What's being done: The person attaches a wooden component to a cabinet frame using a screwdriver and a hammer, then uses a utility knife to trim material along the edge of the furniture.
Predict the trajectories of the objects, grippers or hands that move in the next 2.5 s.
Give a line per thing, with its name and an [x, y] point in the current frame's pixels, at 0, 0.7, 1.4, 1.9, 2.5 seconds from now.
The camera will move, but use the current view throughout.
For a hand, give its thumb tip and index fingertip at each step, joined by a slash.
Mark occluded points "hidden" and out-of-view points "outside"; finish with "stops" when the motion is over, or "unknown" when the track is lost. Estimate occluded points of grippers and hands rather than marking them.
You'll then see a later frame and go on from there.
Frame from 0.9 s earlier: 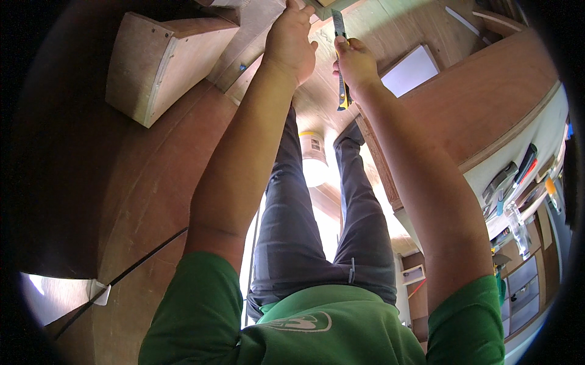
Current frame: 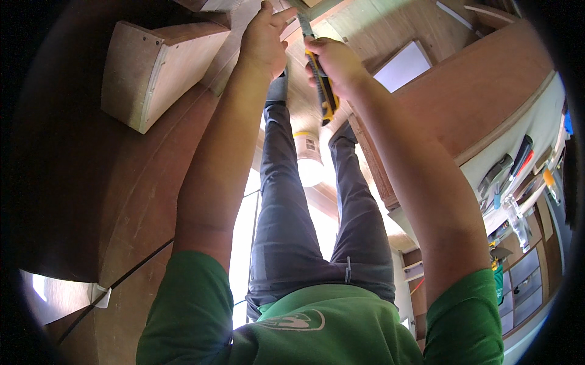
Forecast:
yellow and black utility knife: [320, 78] [441, 150] [491, 267] [463, 268] [447, 279]
small dark triangular scrap: hidden hidden [536, 205] [504, 201] [478, 194]
left hand: [263, 1]/[300, 7] [234, 136]/[235, 136] [331, 107]/[331, 80] [401, 134]/[407, 114] [472, 199]/[476, 186]
right hand: [304, 37]/[306, 52] [490, 90]/[463, 87] [523, 232]/[516, 232] [493, 230]/[482, 235] [475, 236]/[456, 251]

